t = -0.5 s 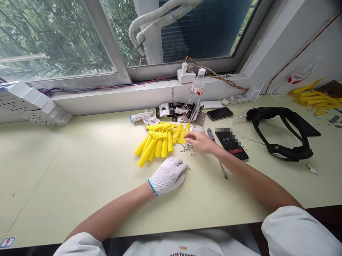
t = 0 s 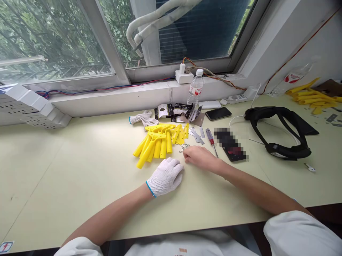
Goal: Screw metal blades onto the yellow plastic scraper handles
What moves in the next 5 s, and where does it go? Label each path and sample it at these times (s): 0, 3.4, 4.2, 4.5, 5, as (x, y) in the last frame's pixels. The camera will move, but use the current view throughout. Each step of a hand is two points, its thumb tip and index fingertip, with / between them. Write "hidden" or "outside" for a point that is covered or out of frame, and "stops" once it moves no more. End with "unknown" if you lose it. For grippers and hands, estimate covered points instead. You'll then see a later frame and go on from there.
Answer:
right hand: (188, 159)/(188, 161) (176, 181)/(164, 164) (177, 179)/(166, 163) (192, 153)/(188, 149) (203, 148)/(201, 147)

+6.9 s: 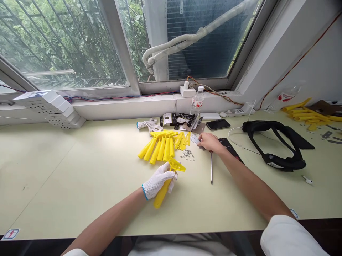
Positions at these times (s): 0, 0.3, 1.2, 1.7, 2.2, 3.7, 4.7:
yellow plastic scraper handle: (166, 186) (166, 186) (164, 188) (163, 192) stops
metal scraper blade: (197, 140) (196, 139) (189, 168) (183, 173) (183, 178) (176, 173) (177, 174)
left hand: (176, 174)/(179, 168) (176, 174)/(179, 169) (177, 176)/(178, 175) (181, 184)/(182, 182) (181, 182)/(176, 190) (177, 171)/(177, 181) (178, 174)/(176, 183)
right hand: (199, 144)/(200, 141) (199, 144)/(200, 143) (187, 160)/(188, 159) (177, 164)/(177, 164) (174, 167)/(174, 165) (179, 175)/(186, 177) (197, 150)/(198, 151)

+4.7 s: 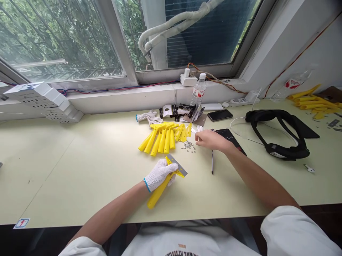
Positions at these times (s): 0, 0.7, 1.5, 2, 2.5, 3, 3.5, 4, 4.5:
small yellow clamp plate: hidden (180, 133) (178, 154) (176, 161) (176, 162) (177, 163) (178, 166) stops
left hand: (179, 165)/(176, 174) (179, 164)/(175, 174) (178, 164)/(176, 171) (177, 165)/(177, 170) (178, 168)/(177, 171) (178, 164)/(178, 174) (182, 169)/(185, 174) (181, 173)/(179, 183) (179, 174)/(178, 183)
right hand: (198, 142)/(198, 142) (183, 136)/(175, 132) (178, 157)/(178, 151) (177, 162)/(177, 158) (177, 163)/(177, 159) (177, 164)/(177, 157) (178, 170)/(179, 164) (183, 158)/(186, 156) (194, 147)/(192, 148)

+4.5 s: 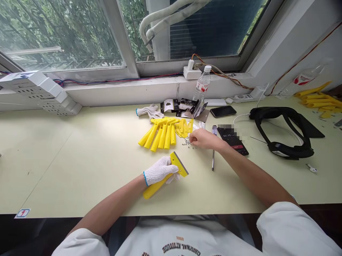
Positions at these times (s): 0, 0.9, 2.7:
metal scraper blade: (182, 163) (182, 163) (186, 172)
right hand: (195, 144)/(193, 145) (192, 138)/(190, 139) (177, 163)/(177, 158)

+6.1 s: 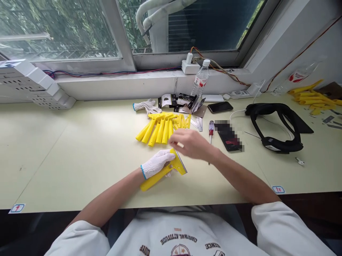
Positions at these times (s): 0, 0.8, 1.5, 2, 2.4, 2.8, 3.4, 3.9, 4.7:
yellow plastic scraper handle: (161, 174) (164, 163) (158, 162) (160, 161) (159, 161) (160, 161) (159, 158) stops
metal scraper blade: (182, 161) (182, 159) (180, 177) (181, 176) hidden hidden hidden hidden hidden
small yellow clamp plate: (178, 163) (179, 160) (177, 176) (177, 174) (177, 173) (178, 169) (177, 163) stops
red-handled screwdriver: (211, 141) (211, 141) (211, 141) (211, 141) (211, 141) (211, 141) (211, 141) (210, 142) (197, 139)
left hand: (176, 145)/(174, 151) (176, 159)/(177, 164) (176, 174)/(176, 170) (177, 175)/(178, 168) (178, 174)/(178, 167) (176, 168)/(178, 165) (177, 163)/(178, 162) (179, 162)/(181, 161) (178, 166)/(178, 162)
right hand: (171, 143)/(171, 147) (181, 137)/(179, 141) (179, 172)/(177, 171) (180, 171)/(180, 174) (180, 167)/(180, 170) (185, 167)/(177, 169) (197, 136)/(198, 140) (208, 130)/(210, 126) (204, 127)/(209, 125)

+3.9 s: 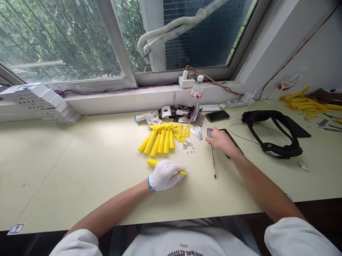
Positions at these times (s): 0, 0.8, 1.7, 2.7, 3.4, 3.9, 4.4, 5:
yellow plastic scraper handle: (165, 167) (165, 167) (165, 167) (168, 172) (169, 175) stops
metal scraper blade: hidden hidden hidden (189, 182) (191, 188) stops
small yellow clamp plate: (182, 173) (181, 175) (182, 176) (186, 183) (187, 188) stops
red-handled screwdriver: (212, 151) (199, 148) (198, 148) (197, 148) (200, 151) (201, 151) (201, 150) (204, 149)
left hand: (183, 172)/(184, 171) (181, 176)/(182, 172) (181, 177)/(181, 173) (184, 186)/(185, 181) (185, 192)/(186, 187) (186, 192)/(187, 188) (187, 193)/(188, 187) (185, 189)/(187, 185)
right hand: (209, 139)/(211, 135) (204, 136)/(209, 134) (203, 137)/(206, 134) (198, 124)/(201, 131) (195, 130)/(199, 134) (206, 135)/(202, 132) (203, 132)/(200, 131) (211, 134)/(207, 130)

